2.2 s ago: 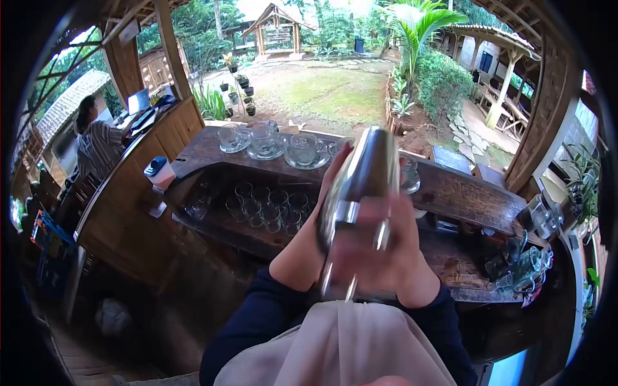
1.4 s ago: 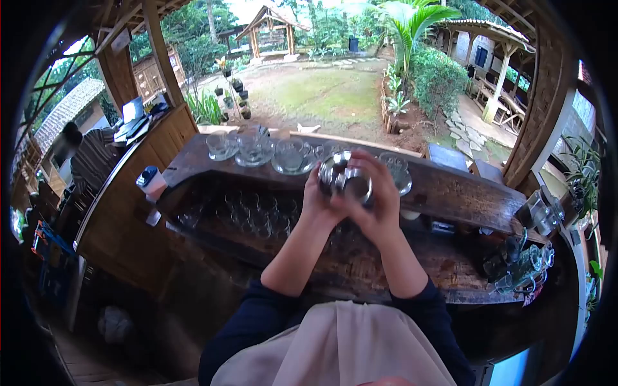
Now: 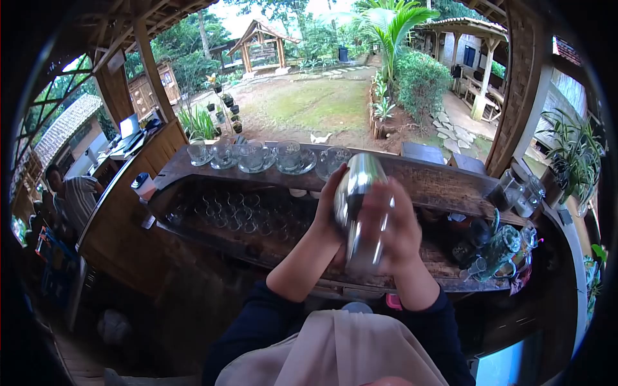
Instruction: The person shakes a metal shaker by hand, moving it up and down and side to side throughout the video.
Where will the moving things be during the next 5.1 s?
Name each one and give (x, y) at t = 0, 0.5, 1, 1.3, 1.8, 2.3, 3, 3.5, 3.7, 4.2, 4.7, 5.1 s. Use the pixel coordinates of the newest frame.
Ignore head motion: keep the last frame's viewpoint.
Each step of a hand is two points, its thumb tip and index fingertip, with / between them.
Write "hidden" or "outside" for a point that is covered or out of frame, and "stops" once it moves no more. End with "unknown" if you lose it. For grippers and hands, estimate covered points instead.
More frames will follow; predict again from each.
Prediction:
stainless steel cocktail shaker: (364, 206) (374, 225) (374, 241) (374, 199) (372, 218) (362, 229) (354, 207) (389, 196) (409, 242) (472, 263) (529, 297) (527, 283)
left hand: (335, 165)/(372, 163) (337, 178)/(384, 177) (339, 187)/(392, 183) (345, 191)/(364, 191) (344, 189)/(372, 183) (339, 182)/(384, 192) (335, 185)/(358, 181) (361, 183)/(386, 184) (383, 172)/(438, 178) (464, 163)/(506, 168) (539, 224)/(576, 177) (538, 189)/(562, 194)
right hand: (352, 248)/(356, 226) (364, 268)/(369, 246) (370, 281)/(370, 269) (378, 206)/(385, 182) (368, 249)/(379, 217) (347, 290)/(353, 273) (347, 229)/(360, 202) (383, 221)/(400, 191) (390, 281)/(404, 261) (435, 307)/(448, 321) (463, 330)/(513, 345) (489, 296)/(515, 305)

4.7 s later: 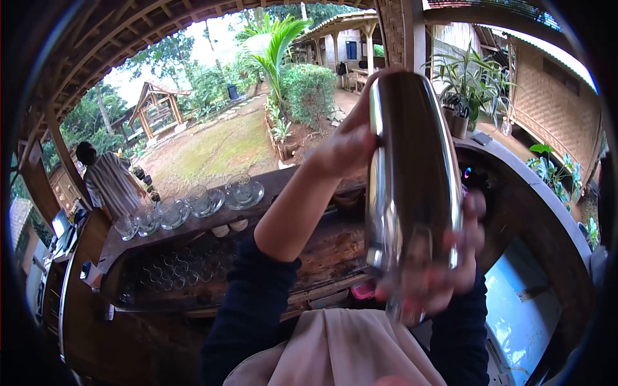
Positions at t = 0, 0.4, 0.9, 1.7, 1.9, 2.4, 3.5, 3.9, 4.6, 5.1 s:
stainless steel cocktail shaker: (412, 188) (415, 184) (386, 180) (284, 168) (271, 179) (259, 181) (238, 229) (222, 227) (241, 266) (276, 251)
left hand: (369, 126)/(408, 75) (375, 108)/(413, 100) (359, 117)/(391, 104) (249, 127)/(285, 117) (231, 143)/(283, 127) (225, 151)/(263, 137) (216, 222)/(231, 211) (196, 225)/(211, 213) (191, 242)/(232, 203) (222, 211)/(269, 178)
right hand: (378, 257)/(423, 233) (382, 215)/(404, 204) (363, 229)/(391, 203) (288, 205)/(281, 183) (291, 241)/(283, 243) (267, 214)/(254, 203) (242, 254)/(230, 222) (226, 248)/(220, 220) (273, 322)/(273, 331) (287, 288)/(275, 274)

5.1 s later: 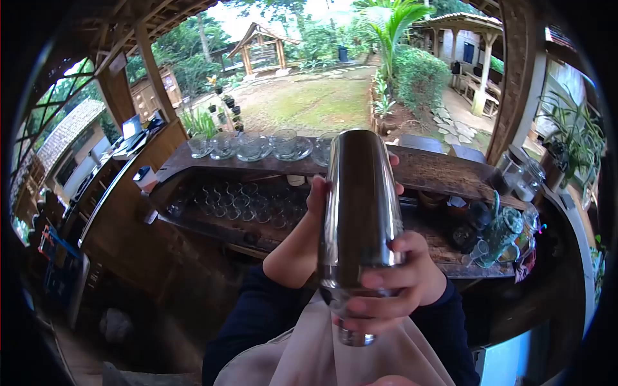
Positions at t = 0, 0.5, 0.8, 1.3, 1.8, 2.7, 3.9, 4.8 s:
stainless steel cocktail shaker: (360, 230) (456, 187) (494, 161) (508, 178) (413, 219) (316, 239) (328, 183) (329, 177)
left hand: (316, 163)/(382, 147) (420, 95)/(482, 110) (473, 99)/(507, 112) (488, 90)/(527, 111) (383, 128)/(450, 131) (265, 197)/(329, 172) (304, 175)/(325, 165) (304, 161)/(334, 154)
right hand: (351, 274)/(349, 255) (440, 220)/(456, 186) (472, 186)/(517, 153) (458, 221)/(506, 211) (390, 228)/(411, 198) (328, 313)/(326, 320) (324, 214)/(329, 179) (330, 197)/(329, 169)

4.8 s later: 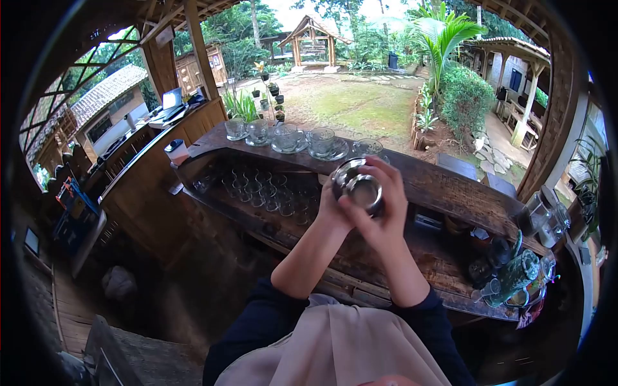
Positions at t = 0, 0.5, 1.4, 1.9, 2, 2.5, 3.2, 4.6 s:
stainless steel cocktail shaker: (357, 186) (359, 198) (354, 205) (340, 198) (338, 204) (308, 197) (266, 165) (256, 173)
left hand: (336, 164)/(367, 163) (343, 172)/(379, 178) (340, 178)/(371, 175) (327, 182)/(357, 178) (315, 179)/(346, 175) (300, 174)/(324, 171) (260, 122)/(306, 120) (261, 133)/(301, 128)
right hand: (354, 208)/(358, 179) (353, 220)/(362, 196) (345, 244)/(358, 216) (324, 223)/(339, 196) (319, 234)/(331, 204) (299, 229)/(294, 202) (257, 196)/(242, 191) (238, 207)/(226, 206)

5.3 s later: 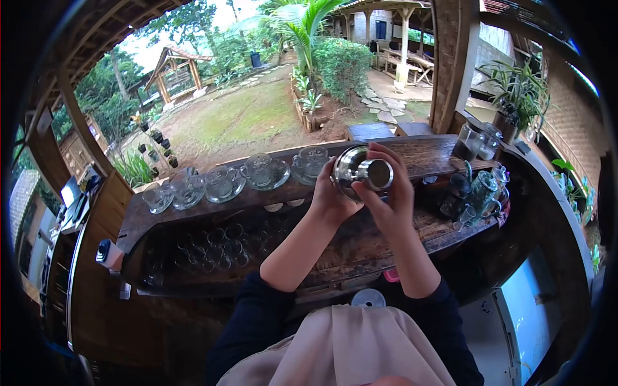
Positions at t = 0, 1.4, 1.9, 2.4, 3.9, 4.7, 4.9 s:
stainless steel cocktail shaker: (361, 173) (547, 170) (544, 160) (520, 167) (458, 211) (451, 236) (442, 189)
left hand: (330, 154)/(359, 150) (531, 122)/(543, 128) (526, 119)/(531, 118) (490, 116)/(508, 121) (420, 163)/(456, 155) (408, 181)/(453, 161) (412, 155)/(432, 156)
right hand: (351, 202)/(369, 164) (540, 194)/(560, 187) (540, 192)/(562, 187) (520, 205)/(539, 183) (450, 254)/(465, 224) (435, 292)/(461, 285) (452, 234)/(459, 199)

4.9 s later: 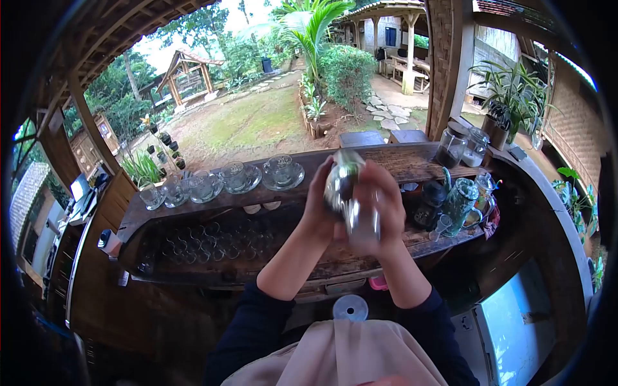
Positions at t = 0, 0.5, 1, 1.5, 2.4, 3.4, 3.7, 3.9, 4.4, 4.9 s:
stainless steel cocktail shaker: (351, 195) (396, 191) (426, 187) (322, 197) (192, 213) (320, 172) (411, 120) (473, 170) (513, 157) (499, 118)
left hand: (327, 162)/(358, 162) (368, 168)/(398, 168) (384, 167)/(412, 164) (295, 188)/(316, 179) (189, 206)/(205, 199) (279, 140)/(315, 131) (371, 103)/(396, 104) (444, 92)/(477, 101) (490, 89)/(512, 97) (474, 86)/(492, 91)
right hand: (350, 241)/(356, 205) (397, 224)/(407, 190) (431, 212)/(439, 181) (317, 223)/(322, 193) (174, 236)/(171, 216) (316, 202)/(316, 169) (417, 145)/(420, 118) (474, 152)/(483, 112) (508, 181)/(514, 161) (508, 149)/(515, 127)

